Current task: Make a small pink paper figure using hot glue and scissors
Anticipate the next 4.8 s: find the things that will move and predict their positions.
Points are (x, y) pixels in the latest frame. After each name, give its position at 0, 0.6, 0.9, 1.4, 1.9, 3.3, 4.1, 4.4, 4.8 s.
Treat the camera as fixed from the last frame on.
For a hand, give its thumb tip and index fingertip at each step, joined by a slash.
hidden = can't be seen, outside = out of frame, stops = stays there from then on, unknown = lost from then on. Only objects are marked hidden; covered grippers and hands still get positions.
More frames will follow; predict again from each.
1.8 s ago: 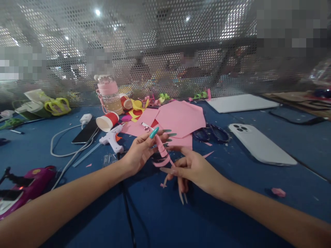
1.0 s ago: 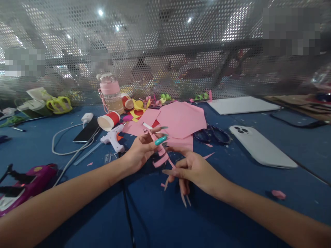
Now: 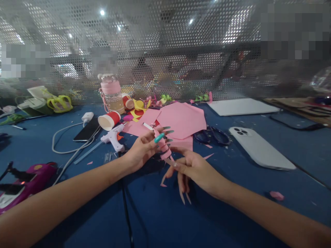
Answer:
pink paper spiral tree on a stick: (164, 148) (164, 148) (163, 149) (164, 148) (166, 143) (166, 143) (164, 144) (168, 141) (163, 144)
left hand: (166, 142)/(166, 129) (162, 139)/(165, 129) (159, 136)/(162, 130) (165, 145)/(166, 131) (169, 159)/(172, 135) (170, 154)/(171, 140) (157, 135)/(168, 136) (162, 143)/(168, 137) (168, 148)/(169, 139)
right hand: (167, 161)/(164, 150) (167, 161)/(163, 150) (167, 161)/(165, 150) (167, 160)/(166, 150) (168, 162)/(164, 145) (172, 159)/(163, 142) (171, 158)/(165, 142) (172, 158)/(166, 140) (168, 163)/(164, 143)

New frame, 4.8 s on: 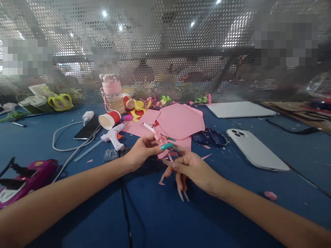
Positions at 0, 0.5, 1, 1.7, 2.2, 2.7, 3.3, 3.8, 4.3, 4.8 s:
pink paper spiral tree on a stick: (162, 143) (162, 146) (160, 146) (170, 136) (168, 130) (167, 133) (163, 131) (163, 131) (168, 133) (174, 138)
left hand: (167, 147)/(168, 139) (163, 141)/(161, 136) (162, 140)/(159, 133) (166, 150)/(162, 133) (171, 149)/(178, 153) (174, 153)/(172, 151) (170, 149)/(165, 149) (170, 150)/(166, 151) (172, 152)/(167, 152) (176, 159)/(170, 158)
right hand: (167, 162)/(163, 142) (167, 159)/(164, 141) (168, 159)/(164, 142) (172, 153)/(178, 129) (175, 148)/(188, 124) (166, 151)/(177, 127) (176, 144)/(166, 141) (174, 150)/(170, 155) (183, 153)/(176, 160) (178, 157)/(171, 158)

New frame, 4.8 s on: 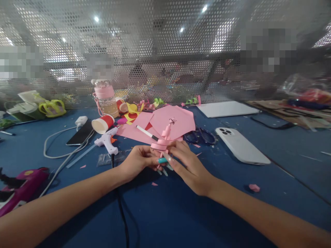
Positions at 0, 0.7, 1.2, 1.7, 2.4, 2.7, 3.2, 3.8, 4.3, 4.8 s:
pink paper spiral tree on a stick: (164, 140) (163, 140) (162, 140) (163, 140) (162, 139) (161, 139) (162, 140) (162, 140) (167, 144) (171, 145)
left hand: (167, 160)/(162, 160) (165, 159)/(163, 159) (164, 159)/(163, 156) (164, 158)/(160, 155) (165, 156)/(161, 152) (165, 157)/(159, 153) (165, 158)/(162, 154) (165, 156)/(160, 153) (166, 162)/(162, 159) (171, 166)/(165, 163)
right hand: (169, 158)/(162, 159) (162, 160)/(156, 156) (163, 162)/(153, 148) (164, 161)/(152, 150) (166, 152)/(158, 148) (166, 152)/(158, 150) (166, 154)/(156, 148) (167, 154)/(157, 149) (171, 149)/(163, 135) (172, 146)/(171, 137)

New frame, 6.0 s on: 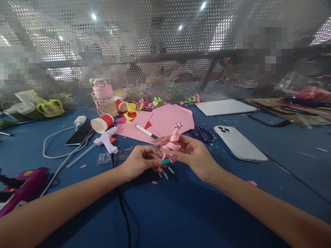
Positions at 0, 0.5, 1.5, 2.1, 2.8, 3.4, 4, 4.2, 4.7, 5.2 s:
right hand: (168, 153)/(163, 138) (167, 153)/(171, 150) (171, 148)/(172, 141) (169, 150)/(172, 139) (169, 147)/(175, 141) (177, 135)/(172, 133) (168, 153)/(172, 140) (166, 156)/(170, 143) (170, 150)/(164, 139) (177, 153)/(169, 136)

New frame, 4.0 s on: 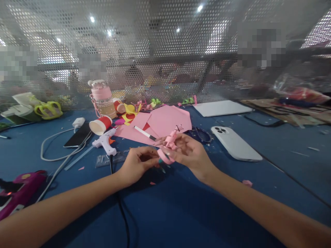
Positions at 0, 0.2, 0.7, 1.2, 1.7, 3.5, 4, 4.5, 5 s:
pink paper spiral tree on a stick: (169, 146) (168, 148) (169, 147) (171, 149) (172, 150) hidden (156, 139) (165, 152) (147, 131)
white hot glue gun: (103, 141) (103, 141) (103, 141) (103, 141) (103, 141) (103, 141) (138, 120) (173, 98) (196, 129)
left hand: (165, 161)/(162, 159) (164, 161)/(164, 159) (163, 163)/(162, 160) (164, 163)/(162, 160) (167, 167)/(165, 163) unknown
right hand: (166, 155)/(170, 142) (163, 157)/(167, 145) (167, 151)/(161, 141) (175, 154)/(166, 138) (187, 149)/(184, 145) (114, 173)/(109, 164) unknown

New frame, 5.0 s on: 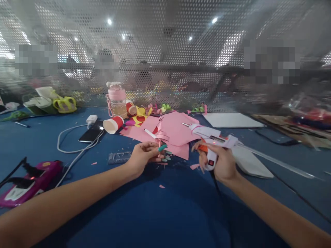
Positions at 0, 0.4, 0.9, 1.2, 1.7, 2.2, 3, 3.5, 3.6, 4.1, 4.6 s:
pink paper spiral tree on a stick: (161, 134) (161, 132) (166, 134) (167, 136) (167, 137) (167, 139) (164, 137) (161, 138) (164, 138) (164, 134) (167, 136)
white hot glue gun: (211, 138) (207, 150) (204, 154) (200, 157) (193, 161) (189, 162) (199, 169) (112, 142) (101, 143) (107, 143) (107, 143)
left hand: (164, 150)/(158, 147) (165, 147)/(160, 144) (167, 151)/(163, 148) (166, 152)/(164, 149) (165, 153)/(164, 150) (164, 153)/(163, 150) (162, 152)/(162, 148) (164, 152)/(160, 150) (163, 152)/(160, 150) (167, 152)/(161, 149) (168, 153)/(165, 151)
right hand: (205, 142)/(202, 147) (196, 157)/(207, 175) (192, 160)/(203, 175) unknown

